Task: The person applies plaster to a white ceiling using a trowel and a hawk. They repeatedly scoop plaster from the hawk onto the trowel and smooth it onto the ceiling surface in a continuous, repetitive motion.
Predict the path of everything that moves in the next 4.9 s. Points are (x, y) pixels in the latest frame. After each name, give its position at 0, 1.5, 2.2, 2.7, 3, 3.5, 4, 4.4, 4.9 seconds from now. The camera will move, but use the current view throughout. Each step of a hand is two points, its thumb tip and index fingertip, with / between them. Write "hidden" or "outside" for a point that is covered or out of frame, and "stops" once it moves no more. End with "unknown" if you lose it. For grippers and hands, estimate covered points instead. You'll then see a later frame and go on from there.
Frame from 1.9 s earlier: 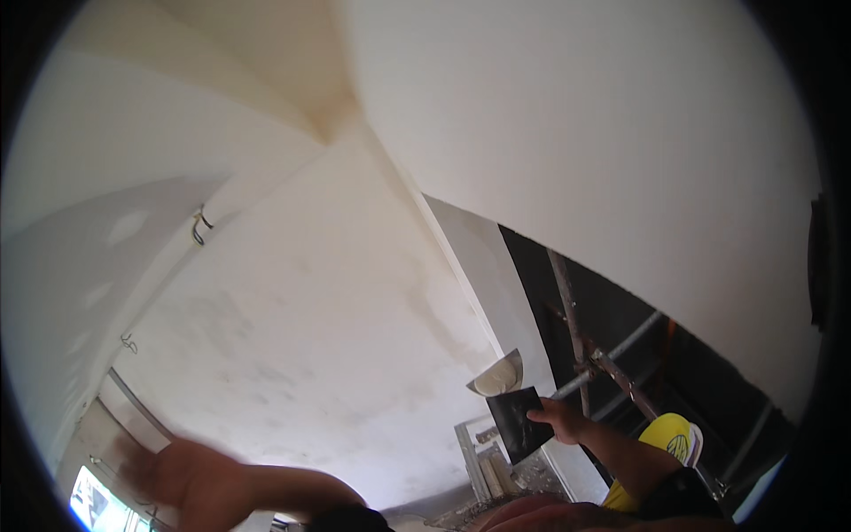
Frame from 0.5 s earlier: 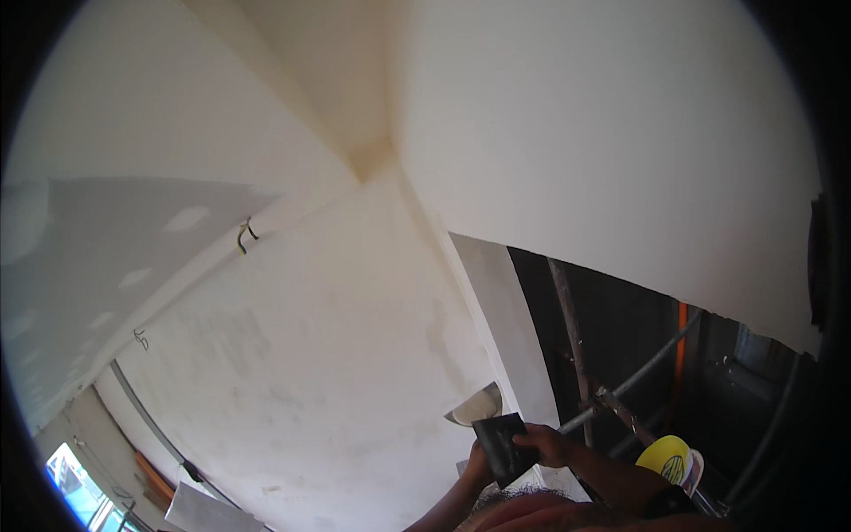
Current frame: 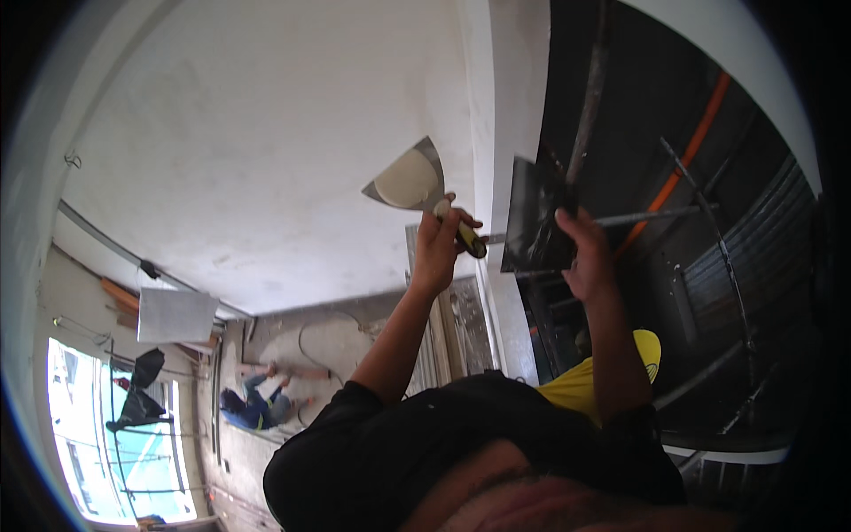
black rectangular scraper blade: (539, 217) (501, 210) (519, 173) (503, 203) (560, 178) (456, 222) (482, 210) (536, 79) hidden
putty knife with yellow-black handle: (418, 186) (451, 225) (481, 240) (475, 239) (445, 222) (414, 217) (431, 197) (445, 234) (443, 247)
left hand: (455, 212)/(459, 204) (426, 252)/(429, 223) (444, 260)/(477, 247) (446, 267)/(473, 247) (442, 247)/(448, 222) (473, 270)/(457, 240) (428, 230)/(423, 188) (456, 255)/(448, 234) (441, 264)/(442, 266)
right hand: (560, 214)/(544, 211) (522, 199)/(513, 198) (532, 203)/(527, 190) (525, 214)/(503, 199) (563, 198)/(562, 192) (483, 215)/(468, 209) (502, 188)/(486, 189) (565, 55)/(534, 46) unknown

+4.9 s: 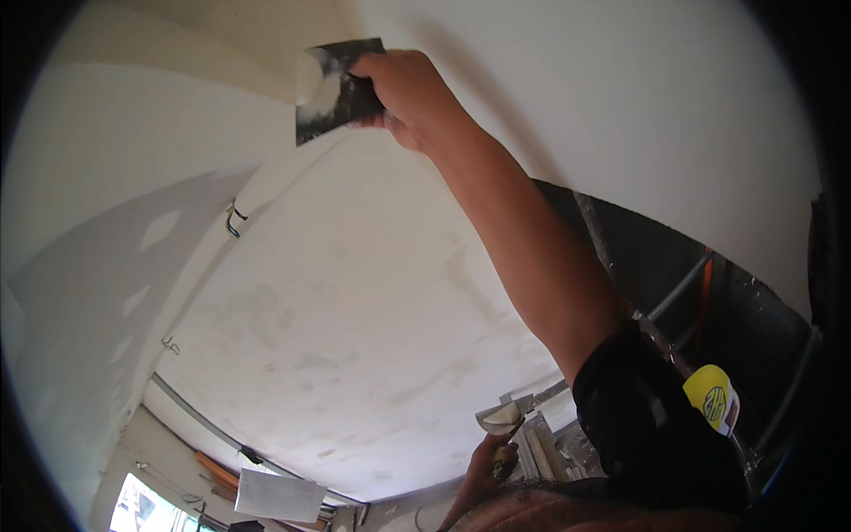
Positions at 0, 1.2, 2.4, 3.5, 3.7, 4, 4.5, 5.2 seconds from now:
black rectangular scraper blade: (335, 89) (254, 65) (167, 33) outside (255, 19) (268, 52) (253, 63) (156, 35)
putty knife with yellow-black handle: (504, 423) (491, 437) (494, 435) (494, 433) (495, 436) (494, 438) (504, 436) (495, 437)
left hand: (505, 437)/(508, 437) (495, 453)/(501, 445) (498, 440)/(505, 441) (496, 448)/(502, 438) (496, 452)/(506, 439) (497, 452)/(503, 442) (507, 460)/(508, 452) (499, 441)/(508, 436)
right hand: (352, 67)/(344, 74) (245, 41)/(260, 27) (155, 15)/(164, 26) outside (260, 1)/(263, 5) (271, 38)/(273, 37) (241, 32)/(246, 49) (147, 4)/(154, 17)

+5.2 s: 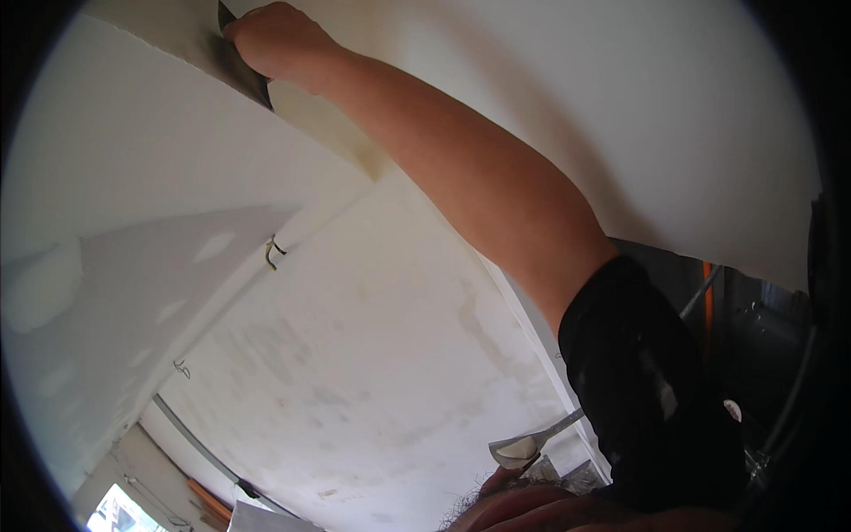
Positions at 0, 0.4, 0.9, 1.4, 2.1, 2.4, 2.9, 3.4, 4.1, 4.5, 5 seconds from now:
black rectangular scraper blade: (249, 66) (192, 40) outside (564, 266) (552, 397) (583, 362) (527, 437) (478, 213) (329, 102) (299, 96) (246, 59)
putty knife with yellow-black handle: (516, 456) (519, 456) (522, 449) (515, 460) (529, 444) (489, 431) (485, 435) (507, 433) (509, 445) (513, 443) (520, 448)
left hand: (520, 459)/(528, 456) (519, 458)/(526, 455) (519, 461)/(523, 458) (502, 480)/(516, 456) (519, 466)/(524, 433) (515, 448)/(495, 432) (516, 442)/(502, 426) (528, 448)/(510, 430) (522, 460)/(513, 443) (517, 463)/(519, 442) (510, 471)/(527, 443)
right hand: (246, 34)/(245, 48) outside/(188, 10) unknown

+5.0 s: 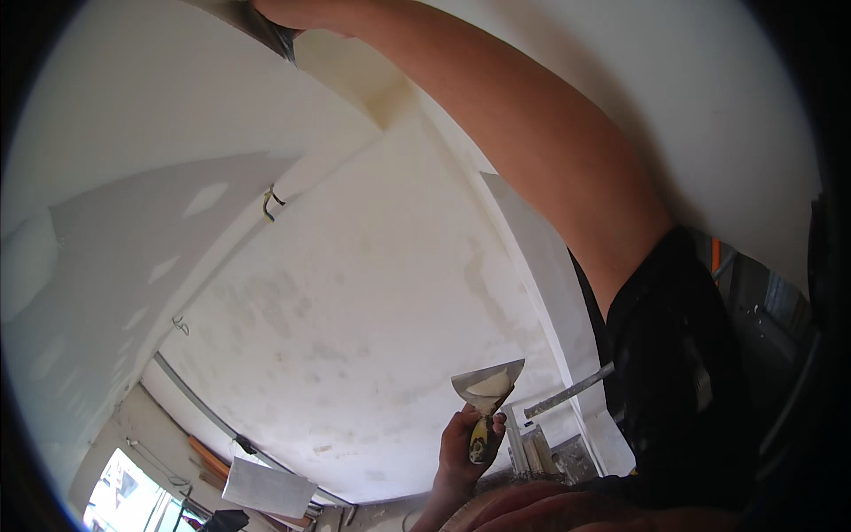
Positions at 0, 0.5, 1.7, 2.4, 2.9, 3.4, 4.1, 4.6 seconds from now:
black rectangular scraper blade: (274, 32) outside hidden (501, 308) (483, 205) (343, 48) (323, 43) (293, 20)
putty knife with yellow-black handle: (487, 395) (491, 402) (483, 393) (473, 381) (425, 388) (423, 395) (425, 393) (432, 392)
left hand: (475, 415)/(493, 392) (466, 429)/(499, 397) (449, 428)/(488, 388) (441, 426)/(485, 380) (408, 432)/(433, 381) (410, 422)/(430, 390) (408, 426)/(433, 393) (413, 428)/(441, 392)

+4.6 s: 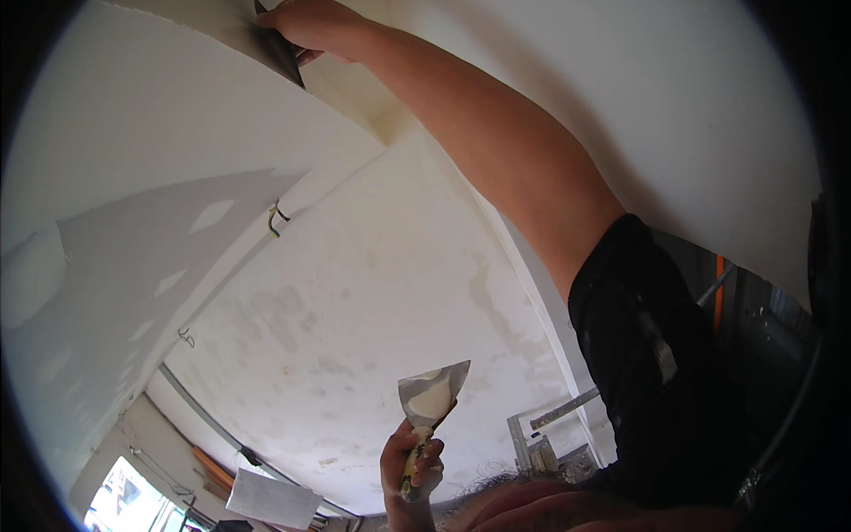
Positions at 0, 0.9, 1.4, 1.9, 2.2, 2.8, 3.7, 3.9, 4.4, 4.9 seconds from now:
black rectangular scraper blade: (279, 48) (193, 3) hidden hidden hidden (454, 167) (485, 355) (486, 322) (340, 68) (313, 71)
putty knife with yellow-black handle: (428, 404) (439, 402) (443, 404) (446, 404) (448, 403) (442, 399) (450, 402) (427, 405) (418, 414) (417, 416)
left hand: (409, 439)/(437, 405) (415, 436)/(444, 401) (420, 435)/(453, 401) (420, 437)/(456, 404) (423, 438)/(453, 401) (419, 441)/(455, 396) (423, 437)/(454, 392) (405, 446)/(429, 395) (402, 449)/(420, 409) (402, 447)/(419, 410)
right hand: (264, 25)/(271, 41) outside unknown

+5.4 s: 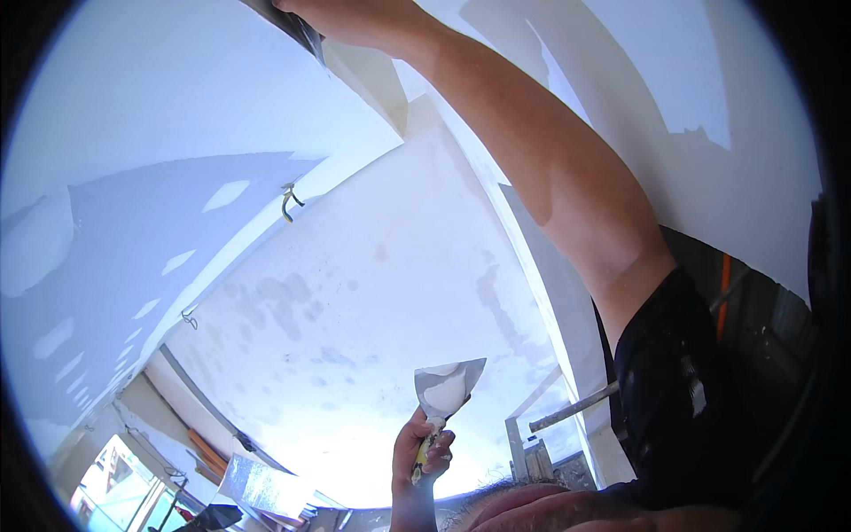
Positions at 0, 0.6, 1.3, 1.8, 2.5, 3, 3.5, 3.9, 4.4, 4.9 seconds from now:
black rectangular scraper blade: (298, 29) outside hidden (297, 108) (533, 285) (522, 363) (512, 386) (481, 392) (487, 389) (512, 332)
putty knife with yellow-black handle: (443, 398) (445, 397) (449, 395) (465, 395) (453, 409) (458, 412) (431, 370) (433, 360) (454, 387) (441, 414)
left hand: (425, 429)/(443, 393) (426, 427)/(447, 387) (428, 425)/(450, 387) (438, 420)/(464, 381) (417, 429)/(465, 393) (424, 431)/(459, 384) (427, 404)/(435, 368) (452, 394)/(438, 365) (455, 399)/(446, 370) (440, 442)/(446, 419)

